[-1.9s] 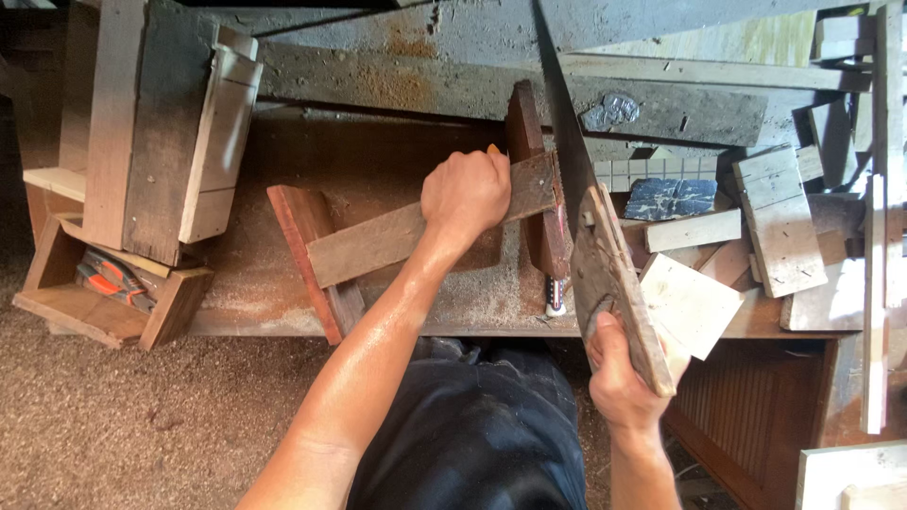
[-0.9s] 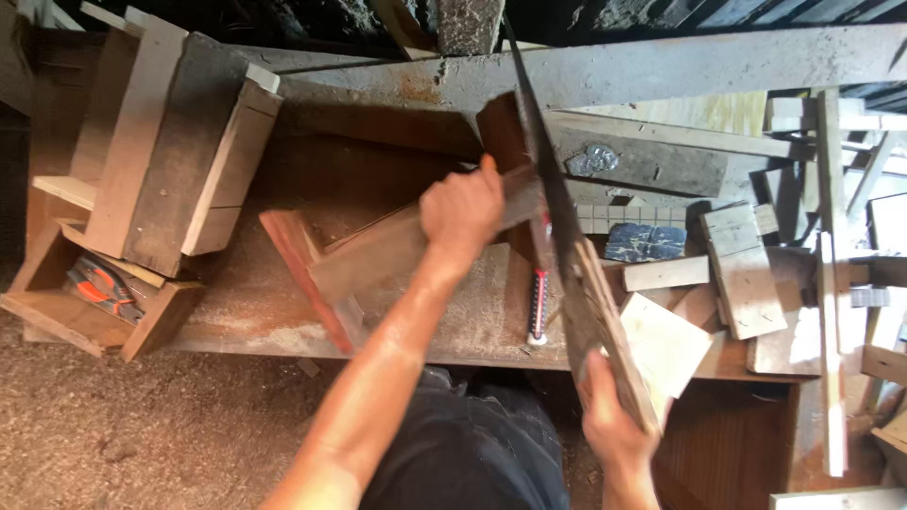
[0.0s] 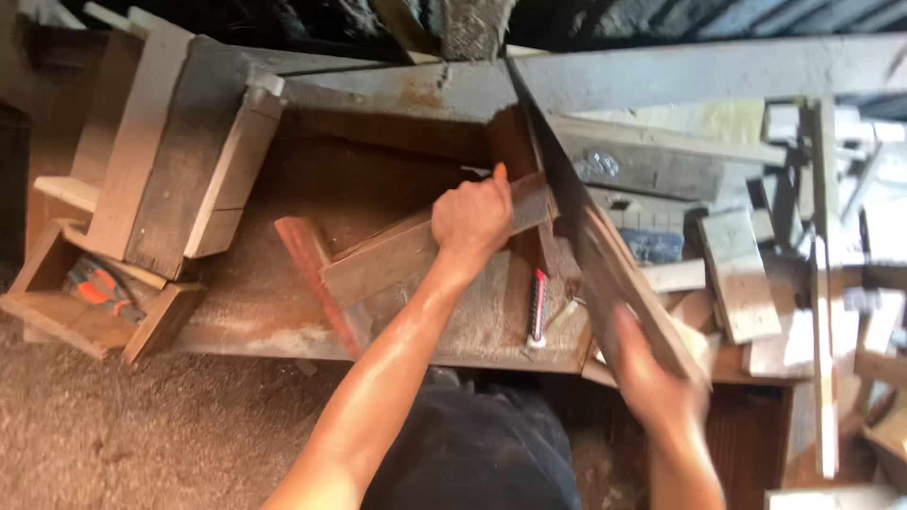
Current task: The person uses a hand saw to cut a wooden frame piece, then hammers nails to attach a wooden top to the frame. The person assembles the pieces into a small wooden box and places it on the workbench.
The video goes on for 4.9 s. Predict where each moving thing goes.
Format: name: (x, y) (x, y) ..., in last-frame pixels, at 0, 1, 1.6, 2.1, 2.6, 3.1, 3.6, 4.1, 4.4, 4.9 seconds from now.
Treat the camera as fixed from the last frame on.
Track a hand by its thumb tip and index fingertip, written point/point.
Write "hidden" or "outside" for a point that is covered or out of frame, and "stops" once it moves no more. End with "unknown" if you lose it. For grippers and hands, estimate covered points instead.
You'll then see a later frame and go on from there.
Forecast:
hand saw with wooden handle: (584, 234) (564, 223) (586, 274) (588, 295) (596, 287) (590, 289) (596, 301) (607, 292) (600, 271) (589, 250)
wooden frame with reddish end boards and a cross slat: (432, 246) (427, 258) (427, 246) (427, 251) (427, 246) (429, 247) (433, 248) (447, 246) stops
left hand: (500, 177)/(488, 212) (501, 179)/(482, 216) (501, 172)/(488, 209) (500, 178)/(485, 214) (501, 179)/(489, 211) (505, 178)/(491, 210) (511, 179)/(494, 218) (527, 187)/(507, 222) (527, 188)/(506, 221) (529, 193)/(509, 229)
right hand: (613, 313)/(607, 318) (594, 309)/(590, 305) (620, 375)/(617, 366) (628, 407)/(624, 384) (639, 403)/(635, 388) (620, 393)/(617, 379) (638, 414)/(636, 406) (633, 396)/(623, 403) (604, 361)/(590, 372) (594, 339)/(592, 353)

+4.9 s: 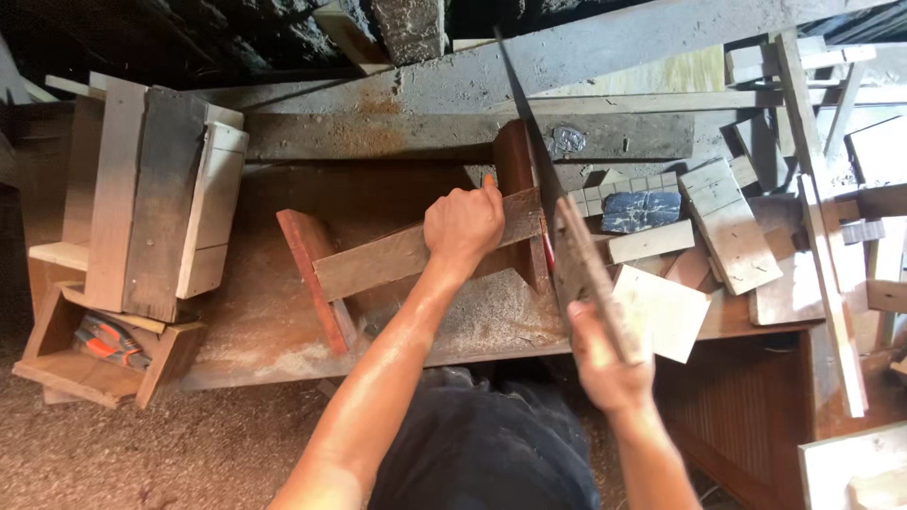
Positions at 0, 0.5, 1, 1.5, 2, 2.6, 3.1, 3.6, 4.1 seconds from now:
hand saw with wooden handle: (560, 227) (567, 234) (568, 224) (568, 222) (567, 210) (576, 268) (575, 264) (571, 262) (576, 279)
wooden frame with reddish end boards and a cross slat: (424, 249) (430, 245) (424, 243) (429, 242) (431, 236) (431, 243) (430, 241) (430, 235) (433, 232)
left hand: (492, 179)/(480, 218) (495, 176)/(483, 213) (492, 174)/(483, 210) (494, 176)/(487, 212) (495, 171)/(486, 207) (500, 177)/(491, 213) (502, 172)/(491, 206) stops
right hand: (578, 317)/(579, 331) (580, 335)/(581, 348) (594, 329)/(594, 340) (590, 326)/(586, 338) (591, 313)/(585, 316) (605, 369)/(603, 373) (593, 369)/(593, 376) (589, 381)/(590, 387) (595, 393)/(599, 411)

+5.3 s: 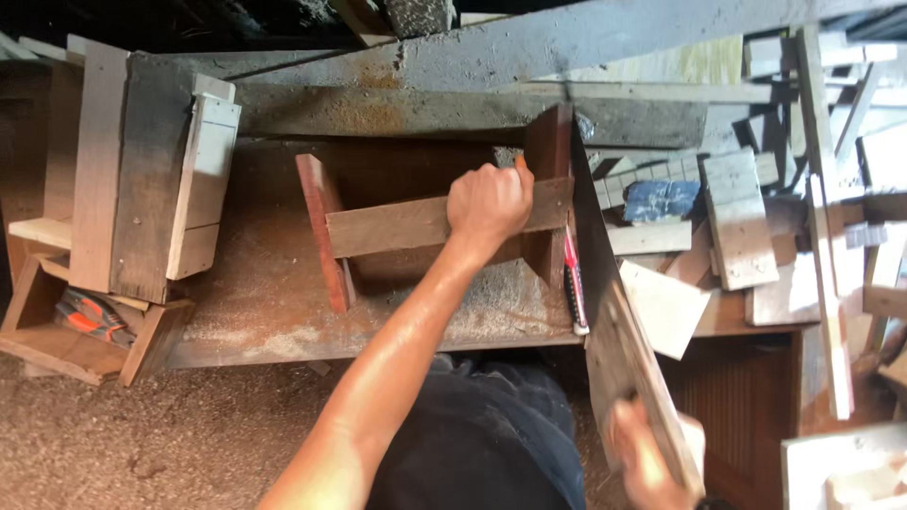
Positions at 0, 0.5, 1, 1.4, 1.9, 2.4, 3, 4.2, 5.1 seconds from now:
hand saw with wooden handle: (607, 297) (602, 299) (608, 305) (599, 249) (601, 239) (599, 247) (581, 232) (583, 267) (603, 272)
wooden frame with reddish end boards and a cross slat: (446, 221) (449, 223) (451, 223) (447, 216) (447, 220) (446, 212) (433, 199) (446, 208) (446, 213)
left hand: (523, 158)/(503, 196) (526, 157)/(509, 189) (528, 159)/(513, 199) (529, 161)/(514, 192) (526, 158)/(512, 193) (525, 156)/(509, 189) (518, 140)/(504, 176) (526, 153)/(503, 189) (525, 147)/(508, 184)
right hand: (619, 399)/(616, 414) (616, 399)/(612, 412) (619, 411)/(622, 418) (612, 359)/(610, 383) (615, 346)/(622, 369) (606, 352)/(603, 370) (597, 347)/(599, 362) (567, 384)/(571, 399) (621, 380)/(623, 360)

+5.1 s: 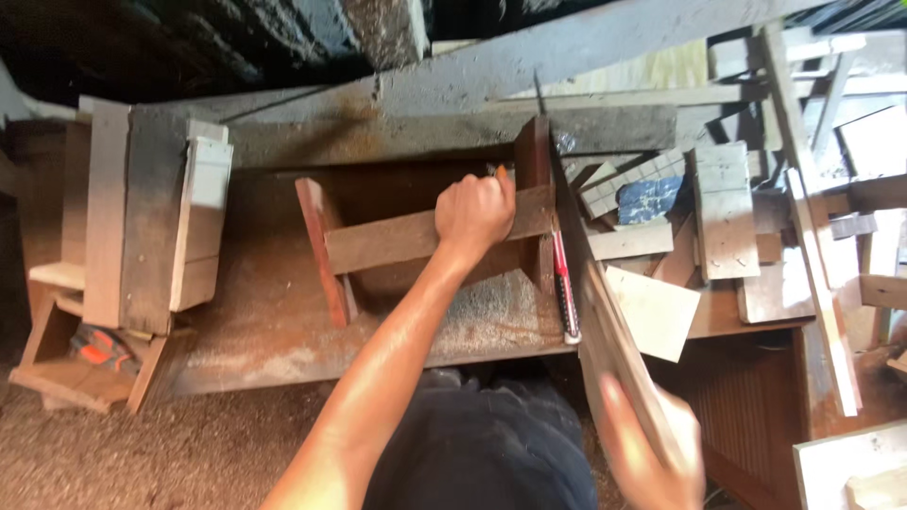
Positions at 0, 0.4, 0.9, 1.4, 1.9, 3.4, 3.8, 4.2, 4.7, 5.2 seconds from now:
hand saw with wooden handle: (587, 283) (590, 248) (575, 214) (568, 214) (597, 258) (602, 323) (585, 245) (582, 202) (587, 223) (583, 232)
left hand: (506, 168)/(494, 203) (511, 176)/(497, 208) (513, 188)/(504, 207) (514, 170)/(503, 206) stops
right hand: (610, 389)/(612, 369) (620, 334)/(617, 334) (595, 296)/(600, 296) (580, 302)/(584, 305) (629, 349)/(626, 356) (620, 441)/(623, 413) (600, 354)/(598, 361) (594, 305)/(600, 315) (607, 324)/(609, 325) (598, 337)/(599, 351)

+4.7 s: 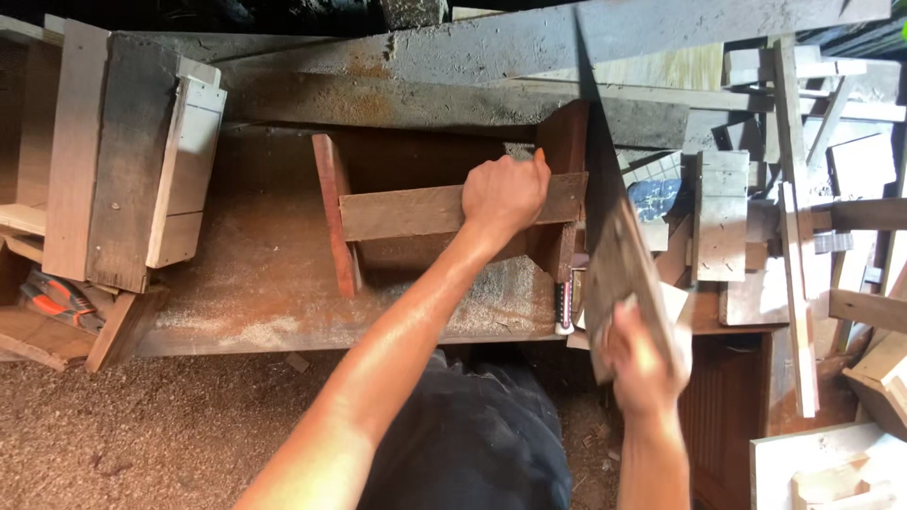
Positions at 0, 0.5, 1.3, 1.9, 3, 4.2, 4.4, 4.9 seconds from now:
hand saw with wooden handle: (612, 213) (606, 222) (604, 249) (601, 289) (603, 318) (609, 291) (618, 199) (619, 190)
right hand: (624, 316)/(624, 317) (612, 329)/(611, 342) (602, 356)/(596, 378) (602, 402)/(599, 415) (608, 439)/(603, 445) (611, 396)/(608, 407) (605, 302)/(606, 320) (611, 294)/(610, 310)

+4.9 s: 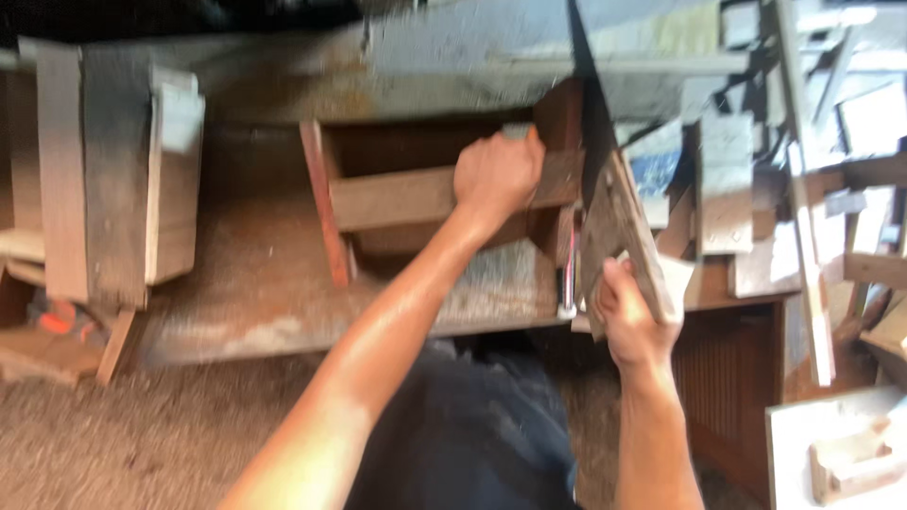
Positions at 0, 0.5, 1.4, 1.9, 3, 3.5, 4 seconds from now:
hand saw with wooden handle: (607, 170) (595, 184) (606, 262) (605, 252) (598, 203) (604, 246) (602, 262)
left hand: (535, 138)/(515, 174) (531, 157)/(518, 168) (547, 137)/(533, 76) (533, 143)/(524, 73) (528, 142)/(525, 72) (529, 144)/(528, 68) (527, 144)/(538, 74)
right hand: (606, 277)/(605, 294) (603, 292)/(606, 311) (613, 366)/(608, 383) (604, 350)/(599, 361) (601, 316)/(602, 326) (606, 346)/(604, 370) (606, 364)/(602, 369)

